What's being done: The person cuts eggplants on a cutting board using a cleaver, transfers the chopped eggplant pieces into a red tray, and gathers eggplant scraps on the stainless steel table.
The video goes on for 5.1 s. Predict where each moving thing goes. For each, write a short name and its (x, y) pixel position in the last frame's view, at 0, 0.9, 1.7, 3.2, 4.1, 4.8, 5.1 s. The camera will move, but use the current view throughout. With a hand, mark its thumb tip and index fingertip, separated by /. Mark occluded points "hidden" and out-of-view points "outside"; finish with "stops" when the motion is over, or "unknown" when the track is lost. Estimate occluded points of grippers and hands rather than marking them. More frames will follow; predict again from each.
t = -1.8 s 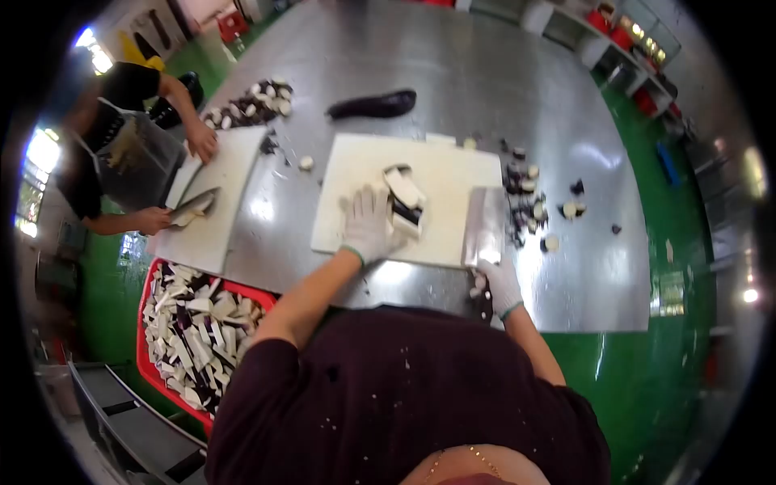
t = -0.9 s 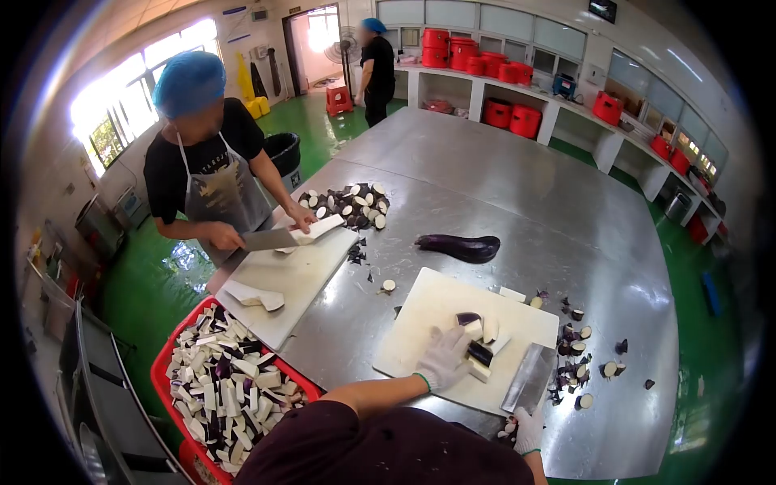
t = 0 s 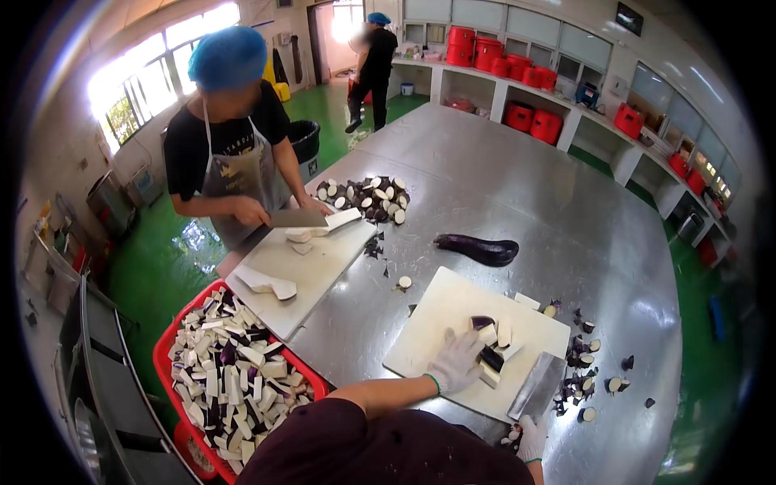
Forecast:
steel cleaver: (536, 393) (534, 391) (533, 385) (266, 366) (562, 398) (542, 400) (510, 381)
bunch of chopped eggplant pieces: (492, 347) (492, 347) (497, 357) (225, 357) hidden hidden hidden
white eggplant chunk: hidden hidden hidden hidden (511, 375) (484, 380) (475, 378)
left hand: (480, 369)/(481, 344) (478, 367)/(479, 344) (503, 330)/(500, 306) (253, 353)/(227, 334) (464, 370)/(472, 349) (469, 374)/(485, 368) (452, 367)/(464, 358)
right hand: (522, 420)/(525, 419) (522, 419)/(525, 415) (521, 409)/(524, 406) (271, 386)/(276, 379) (547, 427)/(551, 424) (531, 434)/(538, 433) (515, 419)/(522, 417)

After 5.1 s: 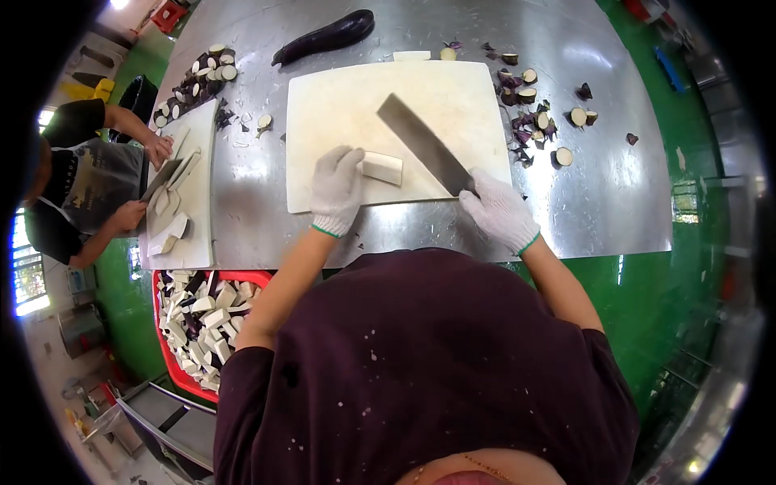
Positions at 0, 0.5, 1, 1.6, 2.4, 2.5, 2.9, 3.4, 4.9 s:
steel cleaver: (430, 148) (402, 157) (365, 137) (468, 134) (490, 118) (496, 120) (496, 117) (490, 116) (487, 118)
long purple eggplant: (325, 38) (325, 38) (325, 38) (325, 38) (325, 38) (325, 38) (325, 38) (325, 38) (391, 139)
white eggplant chunk: (381, 167) (386, 172) (392, 177) (385, 141) hidden hidden hidden hidden hidden
thin white eggplant strip: (411, 56) (411, 56) (411, 56) (411, 56) (411, 56) (411, 56) (410, 56) (223, 182) hidden
left hand: (352, 170)/(357, 152) (373, 169)/(374, 161) (378, 175)/(387, 163) (387, 151)/(384, 141) (186, 262)/(160, 260) (210, 196)/(190, 186) (423, 60)/(415, 54) (234, 177)/(231, 174) (371, 150)/(393, 153)
right hand: (465, 193)/(475, 187) (450, 174)/(452, 166) (405, 154)/(407, 154) (472, 159)/(471, 159) (480, 155)/(482, 146) (481, 154)/(483, 148) (484, 150)/(489, 140) (477, 151)/(483, 147) (484, 152)/(491, 136)

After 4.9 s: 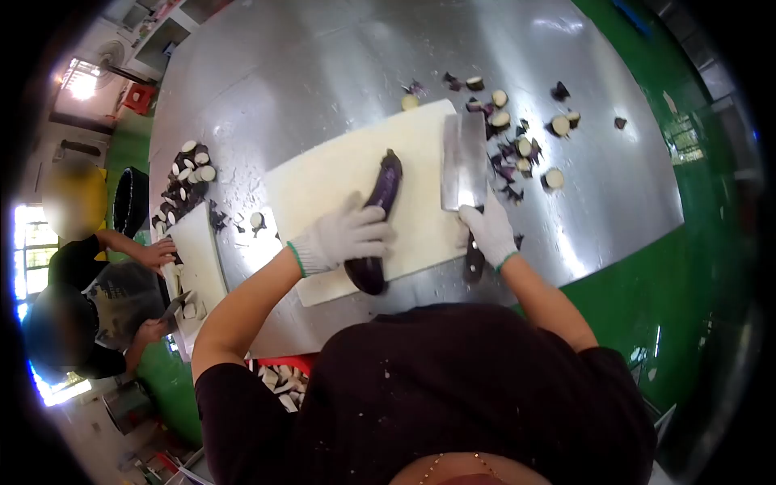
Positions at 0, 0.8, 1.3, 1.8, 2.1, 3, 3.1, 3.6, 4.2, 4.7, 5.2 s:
steel cleaver: (464, 172) (415, 192) (415, 178) (470, 207) (467, 205) (471, 203) (472, 201) (487, 202) (442, 230) (413, 241) (407, 227)
long purple eggplant: (376, 221) (385, 240) (384, 245) (373, 222) (377, 218) (384, 223) (383, 224) (382, 227) (377, 280) (356, 296) (356, 291)
left hand: (359, 243)/(380, 241) (388, 246)/(380, 222) (399, 239)/(392, 208) (416, 203)/(410, 188) (423, 197)/(414, 187) (441, 201)/(437, 192) (435, 184)/(434, 172) (413, 145)/(377, 108) (362, 278)/(395, 289) (337, 292)/(382, 296) (336, 301)/(370, 291)
right hand: (469, 212)/(473, 188) (461, 219)/(466, 213) (447, 211)/(452, 209) (498, 246)/(501, 242) (496, 244)/(497, 240) (490, 245)/(498, 240) (491, 244)/(498, 239) (499, 246)/(502, 242) (463, 262)/(462, 259) (442, 277)/(439, 267) (437, 263)/(442, 258)

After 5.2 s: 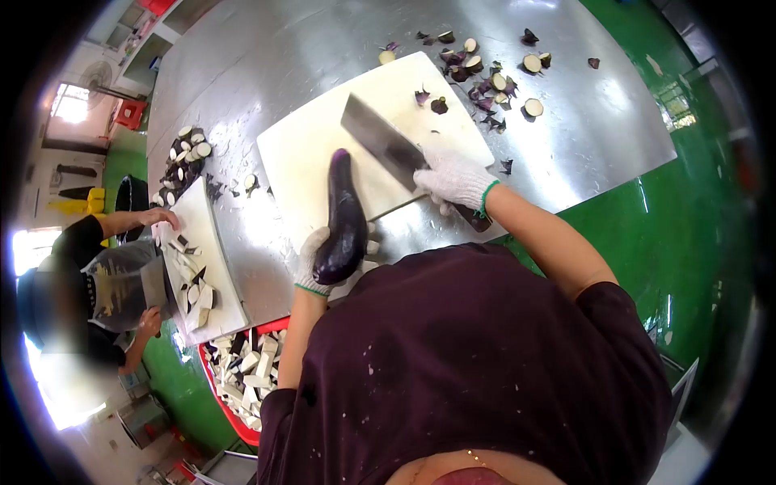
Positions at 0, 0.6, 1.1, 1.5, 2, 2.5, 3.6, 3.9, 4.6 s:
steel cleaver: (390, 148) (451, 104) (427, 100) (383, 143) (359, 183) (332, 205) (447, 106) (447, 106) (434, 106)
long purple eggplant: (346, 218) (360, 148) (356, 149) (349, 149) (331, 145) (299, 151) (320, 140) (355, 150) (348, 137)
left hand: (325, 227)/(361, 221) (359, 161)/(339, 140) (348, 154)/(335, 145) (334, 156)/(327, 145) (319, 158)/(309, 147) (316, 169)/(278, 170) (334, 132)/(313, 121) (375, 152)/(362, 130) (370, 137)/(359, 116)
right hand: (424, 178)/(430, 178) (458, 130)/(463, 136) (434, 124)/(437, 125) (388, 165)/(389, 169) (374, 199)/(381, 210) (334, 220)/(347, 216) (451, 135)/(458, 140) (454, 133)/(459, 138) (436, 132)/(436, 127)

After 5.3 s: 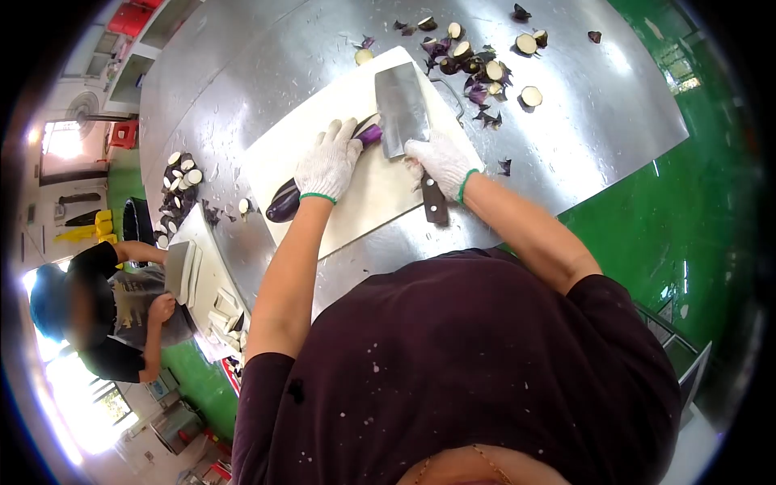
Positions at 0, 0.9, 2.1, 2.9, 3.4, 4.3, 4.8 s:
steel cleaver: (404, 119) (420, 105) (407, 102) (399, 97) (393, 115) (370, 172) (337, 216)
long purple eggplant: (325, 166) (331, 167) (337, 157) (331, 158) (331, 162) (320, 181) (303, 180)
left hand: (358, 143)/(350, 120) (315, 213)/(298, 174) (355, 166)/(330, 142) (356, 143)/(336, 129) (356, 138)/(340, 120) (323, 203)/(296, 187) (300, 204)/(284, 185)
right hand: (408, 147)/(410, 148) (424, 136)/(422, 136) (416, 130)/(420, 128) (406, 124)/(409, 127) (406, 147)/(409, 153) (388, 198)/(398, 203) (357, 239)/(367, 243)

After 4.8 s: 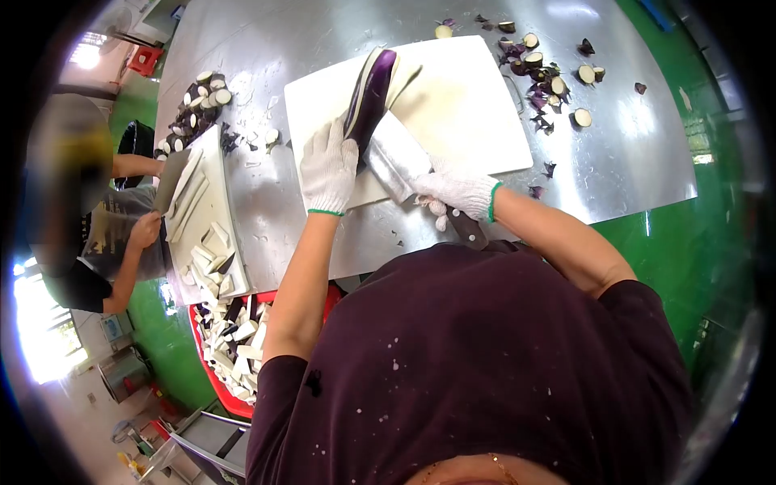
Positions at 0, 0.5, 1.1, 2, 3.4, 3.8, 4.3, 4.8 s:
steel cleaver: (398, 160) (360, 163) (466, 115) (465, 93) (375, 130) (424, 112) stops
long purple eggplant: (361, 119) (333, 117) (343, 127) (399, 134) (389, 147) (375, 158) (375, 147) (378, 145)
left hand: (350, 143)/(337, 119) (348, 146)/(314, 130) (312, 136)/(319, 136) (422, 167)/(383, 105) (355, 150)/(343, 133) (361, 181)/(350, 167) (355, 143)/(362, 131) (329, 123)/(325, 117)
right hand: (414, 188)/(419, 197) (366, 185)/(378, 192) (487, 160)/(498, 160) (493, 135)/(500, 128) (423, 159)/(424, 155) (460, 140)/(470, 133) stops

